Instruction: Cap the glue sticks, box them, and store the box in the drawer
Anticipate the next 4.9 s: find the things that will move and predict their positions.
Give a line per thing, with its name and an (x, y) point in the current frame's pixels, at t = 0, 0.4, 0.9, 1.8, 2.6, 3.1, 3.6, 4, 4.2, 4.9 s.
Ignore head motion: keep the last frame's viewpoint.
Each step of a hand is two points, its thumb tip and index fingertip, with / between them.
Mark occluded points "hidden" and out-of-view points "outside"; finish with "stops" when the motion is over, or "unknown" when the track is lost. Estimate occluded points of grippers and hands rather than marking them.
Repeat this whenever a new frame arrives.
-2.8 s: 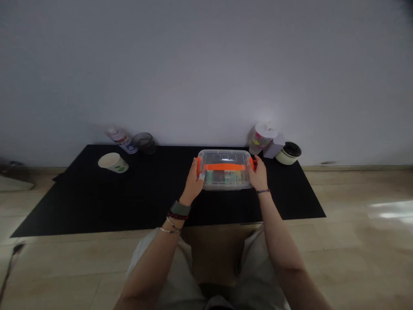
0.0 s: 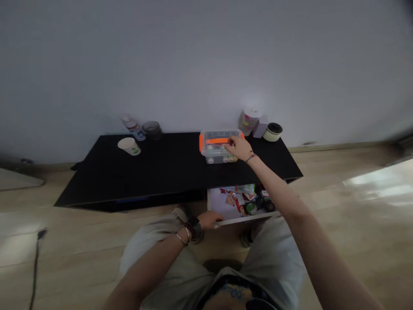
clear plastic box with orange latches: (221, 150) (222, 150) (226, 155) (250, 202) (242, 206) (237, 207) (232, 208) (233, 203) (233, 203) hidden
clear lid with orange handle: (221, 140) (222, 141) (226, 149) (250, 197) (242, 204) (238, 205) (233, 205) (233, 199) (233, 199) hidden
white drawer: (245, 204) (244, 206) (246, 206) (252, 206) (252, 207) (252, 209) (252, 206) (254, 203) (254, 200) (254, 193)
left hand: (219, 229)/(225, 224) (219, 232)/(224, 226) (219, 231)/(224, 226) (219, 233)/(224, 228) (219, 233)/(217, 231) (219, 237)/(218, 235) (219, 234)/(223, 223) (219, 222)/(221, 197) (218, 214)/(219, 191) (215, 197)/(218, 184)
right hand: (227, 146)/(227, 146) (225, 142)/(221, 140) (228, 155)/(226, 147) (253, 200)/(248, 193) (241, 208)/(238, 202) unknown

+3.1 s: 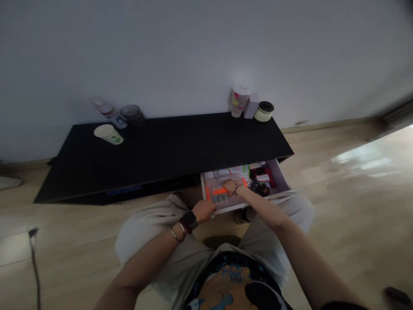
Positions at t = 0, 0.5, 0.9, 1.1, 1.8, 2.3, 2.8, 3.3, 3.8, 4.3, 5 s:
white drawer: (245, 188) (244, 185) (246, 182) (246, 178) (246, 172) stops
left hand: (214, 217)/(213, 215) (214, 214)/(217, 204) (214, 203)/(214, 180) (212, 196)/(211, 174) (208, 181)/(210, 167) (206, 174)/(210, 167) (204, 174)/(209, 167) (207, 173)/(210, 167) (209, 184)/(215, 177) (178, 136)/(174, 123) (181, 142)/(177, 128)

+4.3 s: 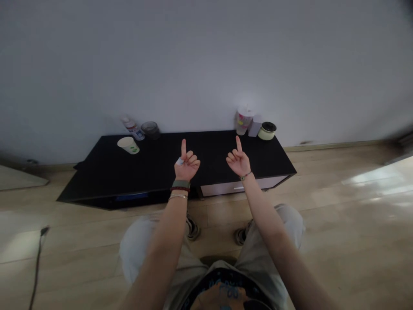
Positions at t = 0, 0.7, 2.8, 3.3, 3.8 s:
clear plastic box with orange latches: hidden hidden (227, 201) (235, 195) (245, 186)
clear lid with orange handle: hidden hidden (227, 200) (234, 189) (243, 176)
white drawer: (244, 186) (244, 186) (244, 186) (246, 203) hidden
left hand: (186, 151)/(184, 140) (188, 155)/(186, 143) (225, 242)/(229, 236) (226, 241)/(226, 238) unknown
right hand: (235, 153)/(235, 137) (234, 154)/(238, 139) (229, 200)/(225, 200) unknown

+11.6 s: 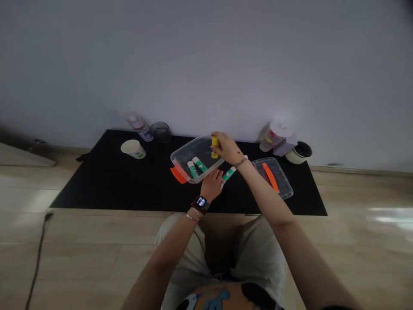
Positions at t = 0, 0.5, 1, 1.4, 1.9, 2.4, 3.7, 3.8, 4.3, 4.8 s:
yellow glue stick: (214, 149) (239, 212) (226, 245) (237, 190) (256, 182) stops
green glue stick: (200, 164) (200, 164) (200, 164) (200, 164) (200, 164) (203, 146) (212, 181) (214, 186) (219, 179) (224, 172)
green glue stick: (193, 170) (193, 170) (193, 170) (193, 170) (193, 170) (193, 170) (193, 170) (193, 170) (193, 170) (191, 159)
yellow glue cap: (214, 139) (260, 167) (329, 209) (247, 177) (249, 167) stops
white glue cap: (196, 159) (196, 159) (196, 159) (196, 159) (196, 159) (199, 141) (246, 185) (247, 185) (248, 185) (250, 185)
white glue cap: (190, 164) (190, 164) (190, 164) (190, 164) (190, 164) (190, 164) (190, 164) (190, 164) (190, 164) (187, 155)
left hand: (222, 180)/(223, 172) (241, 212)/(242, 218) (232, 227)/(232, 250) (239, 195)/(237, 193) (231, 197)/(232, 188) (215, 196)/(215, 188) unknown

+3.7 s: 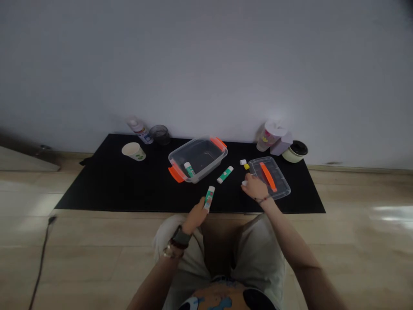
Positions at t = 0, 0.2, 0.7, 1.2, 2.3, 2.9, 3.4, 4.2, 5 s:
green glue stick: (210, 180) (211, 184) (216, 178) (221, 171) stops
green glue stick: (190, 171) (190, 171) (190, 171) (189, 159) (224, 225) (227, 177) (233, 187) stops
white glue cap: (187, 165) (187, 165) (187, 165) (185, 156) hidden (237, 170) (241, 167) stops
right hand: (245, 183)/(247, 180) (240, 177)/(238, 177) (191, 163)/(190, 159) (189, 162)/(189, 154) unknown

